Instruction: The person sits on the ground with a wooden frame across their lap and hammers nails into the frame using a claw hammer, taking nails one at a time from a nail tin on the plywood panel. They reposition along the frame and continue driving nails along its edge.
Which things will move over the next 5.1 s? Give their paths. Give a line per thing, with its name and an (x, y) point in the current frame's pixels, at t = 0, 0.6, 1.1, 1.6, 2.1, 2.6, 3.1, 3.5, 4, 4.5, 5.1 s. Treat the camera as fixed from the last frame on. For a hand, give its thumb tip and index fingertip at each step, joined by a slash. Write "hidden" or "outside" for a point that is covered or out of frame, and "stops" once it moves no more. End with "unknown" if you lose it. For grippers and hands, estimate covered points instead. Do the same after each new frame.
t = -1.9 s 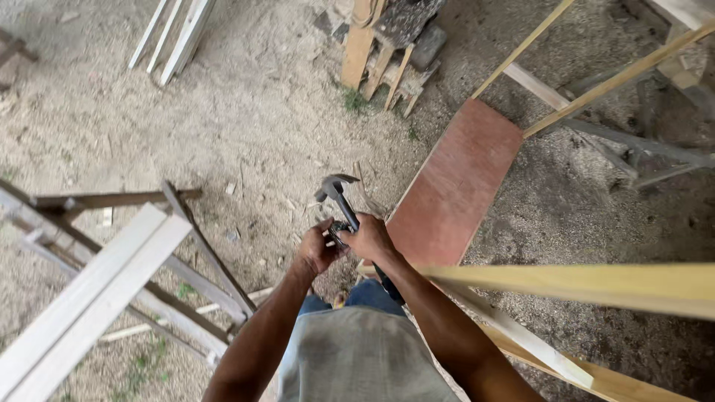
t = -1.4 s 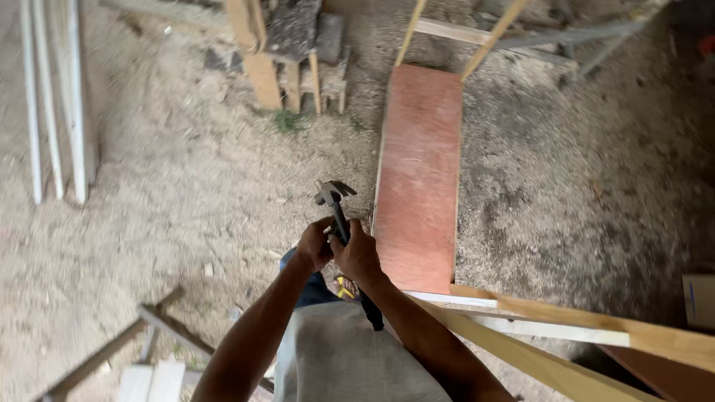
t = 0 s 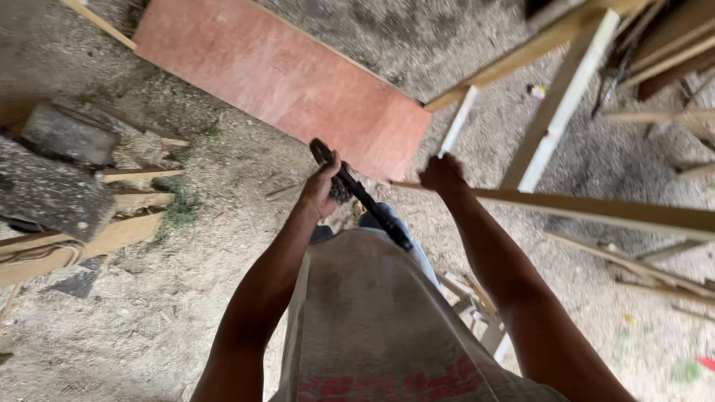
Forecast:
claw hammer with black grip: (354, 188) (316, 136) (325, 126) (342, 117) (338, 72) (363, 26) (330, 39) (330, 67) (280, 35) (283, 74) (286, 45)
small round tin of nails: (338, 190) (302, 141) (310, 125) (328, 113) (322, 71) (346, 23) (317, 33) (315, 67) (259, 64) (257, 65) (264, 38)
wooden frame with reddish plywood panel: (285, 84) (280, 84) (282, 80) (290, 50) (290, 25) (287, 28) (293, 33) stops
left hand: (338, 150)/(345, 164) (281, 106)/(299, 119) (304, 86)/(315, 103) (328, 70)/(336, 92) (311, 33)/(324, 49) outside/(347, 0) outside/(328, 12) (328, 34)/(326, 49) (260, 46)/(265, 51) (253, 49)/(259, 54) (255, 23)/(254, 14)
right hand: (415, 176)/(426, 168) (447, 213)/(456, 208) (439, 210)/(445, 206) (469, 129)/(474, 124) (512, 42)/(510, 39) (507, 51)/(507, 46) (334, 50)/(338, 45) (323, 70)/(326, 74) (273, 42)/(278, 47) (272, 76)/(275, 77) (273, 44)/(283, 45)

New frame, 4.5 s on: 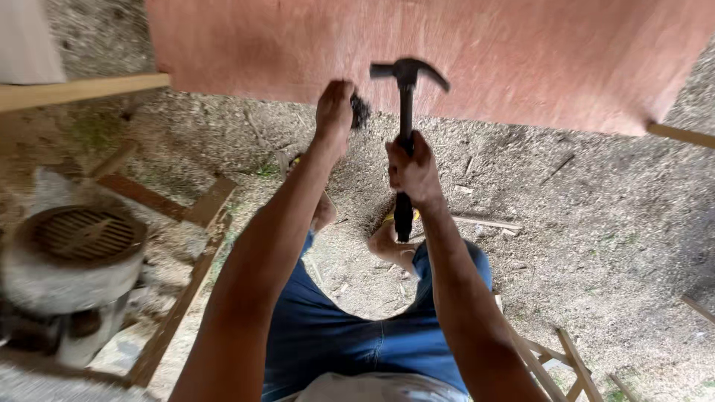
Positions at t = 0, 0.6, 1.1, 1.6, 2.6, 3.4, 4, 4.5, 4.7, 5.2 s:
claw hammer with black grip: (406, 136) (406, 53) (405, 51) (404, 43) (398, 44) stops
small round tin of nails: (356, 111) (367, 34) (373, 31) hidden hidden (360, 25) stops
left hand: (351, 78)/(360, 86) (353, 4)/outside (384, 34)/(374, 19) (383, 24)/(375, 9) outside/(374, 4) (360, 9)/(360, 6) (368, 16)/(374, 13) (371, 15)/(375, 11) (358, 13)/(367, 14) (367, 10)/(367, 15)
right hand: (386, 140)/(390, 140) (381, 49)/(400, 51) (384, 50)/(398, 52) (381, 44)/(392, 45) (375, 43)/(386, 43) stops

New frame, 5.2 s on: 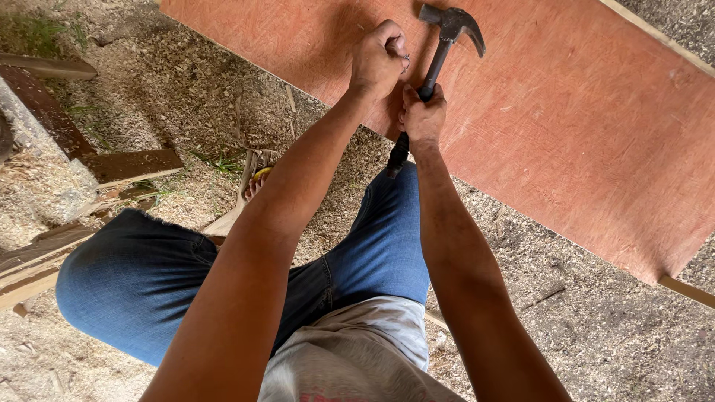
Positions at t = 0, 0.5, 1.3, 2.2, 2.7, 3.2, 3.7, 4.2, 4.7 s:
claw hammer with black grip: (427, 88) (428, 81) (273, 62) (222, 12) (228, 14) (223, 22) (224, 25) (224, 27) (236, 15)
small steel nail: hidden (345, 25) (181, 24) (198, 6) hidden hidden hidden hidden hidden
left hand: (412, 36)/(412, 36) (356, 10)/(356, 1) (170, 5)/outside outside outside (183, 0)/outside (203, 8)/(175, 1) outside/(210, 8) outside/(210, 8)
right hand: (405, 79)/(417, 86) (404, 71)/(415, 80) (275, 58)/(293, 76) (218, 16)/(245, 35) (222, 19)/(248, 35) (216, 28)/(243, 39) (216, 24)/(240, 34) (225, 30)/(245, 38) (226, 19)/(248, 33)

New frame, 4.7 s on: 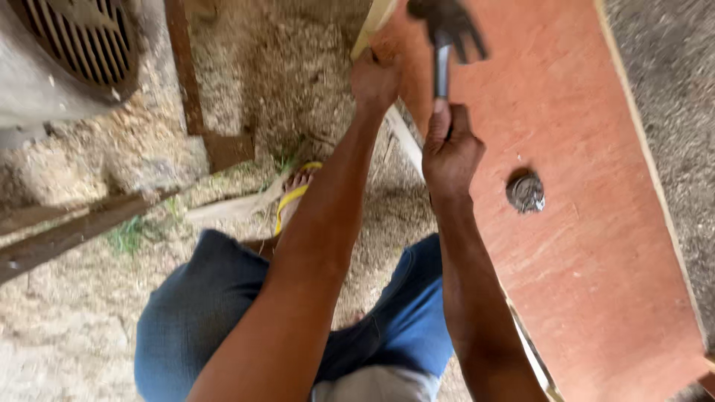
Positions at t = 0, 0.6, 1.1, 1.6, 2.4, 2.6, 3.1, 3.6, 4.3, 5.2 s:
claw hammer with black grip: (441, 98) (429, 85) (485, 143) (577, 230) (562, 220) (561, 218) (560, 215) (561, 222) (566, 224) (453, 168)
small steel nail: hidden hidden hidden hidden hidden hidden hidden hidden (495, 149) (375, 89)
left hand: (404, 42)/(389, 50) (400, 41)/(388, 45) (425, 66)/(421, 47) (526, 205)/(534, 199) (526, 200)/(530, 198) (524, 201)/(541, 194) (549, 183)/(553, 180) (559, 188)/(566, 183) (511, 139)/(519, 127) (375, 69)/(374, 58)
right hand: (435, 100)/(433, 113) (425, 88)/(432, 107) (482, 143)/(482, 164) (582, 222)/(562, 242) (569, 209)/(556, 227) (566, 206)/(552, 225) (566, 205)/(550, 224) (570, 209)/(555, 226) (574, 213)/(557, 230) (449, 167)/(451, 184)

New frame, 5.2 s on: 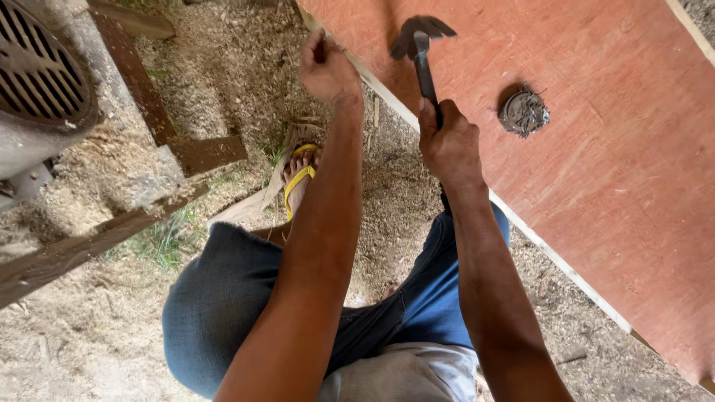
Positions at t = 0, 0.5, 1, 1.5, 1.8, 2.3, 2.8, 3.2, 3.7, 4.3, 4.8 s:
claw hammer with black grip: (430, 103) (430, 102) (419, 85) (416, 81) (404, 80) (404, 76) (427, 76) (430, 81) (498, 113) (560, 187) (562, 185)
small steel nail: (331, 47) (352, 43) hidden hidden hidden hidden hidden hidden hidden hidden hidden
left hand: (323, 26)/(318, 14) (354, 26)/(356, 22) (359, 29)/(354, 18) (358, 30)/(353, 20) (356, 27)/(355, 19) (404, 35)/(392, 42) (407, 32)/(405, 29) (404, 37)/(402, 29) (394, 38)/(347, 31) (520, 138)/(527, 132) (514, 123)/(527, 111)
right hand: (423, 102)/(434, 121) (423, 105)/(433, 121) (416, 91)/(431, 107) (407, 88)/(425, 101) (400, 82)/(422, 96) (405, 85)/(422, 97) (418, 84)/(429, 96) (411, 81)/(423, 90) (498, 118)/(502, 139) (558, 182)/(554, 197) (558, 173)/(561, 191)

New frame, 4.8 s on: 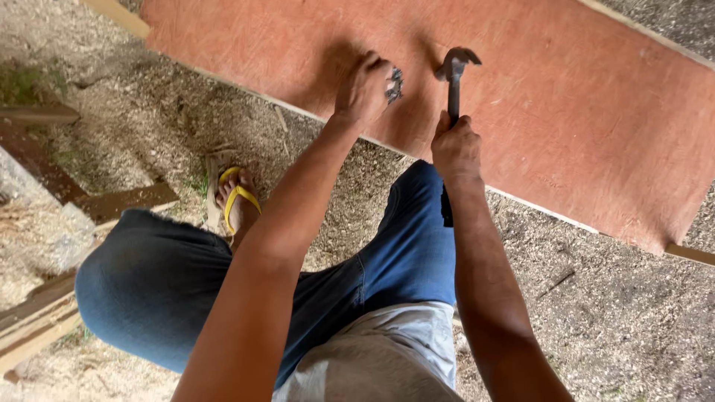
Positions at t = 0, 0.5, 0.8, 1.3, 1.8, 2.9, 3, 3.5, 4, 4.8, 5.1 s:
claw hammer with black grip: (454, 117) (455, 121) (461, 117) (357, 101) (322, 109) (325, 111) (325, 111) (312, 100) (303, 100) (303, 102) (303, 91)
small steel nail: hidden (367, 62) (306, 51) (226, 85) (256, 84) (261, 87) (261, 86) hidden hidden hidden hidden
left hand: (388, 80)/(391, 65) (375, 54)/(369, 48) (319, 41)/(318, 28) (214, 63)/(214, 62) (253, 71)/(253, 65) (259, 74)/(252, 62) (259, 75)/(253, 63) (260, 78)/(257, 64) (259, 77)/(259, 61) (259, 72)/(258, 66) (253, 75)/(250, 65)
right hand: (443, 107)/(457, 123) (445, 112)/(457, 128) (451, 112)/(462, 129) (355, 104)/(370, 121) (315, 111)/(334, 118) (318, 118)/(337, 121) (318, 117)/(337, 120) (310, 104)/(329, 119) (299, 106)/(320, 116) (299, 105)/(322, 117) (298, 97)/(324, 113)

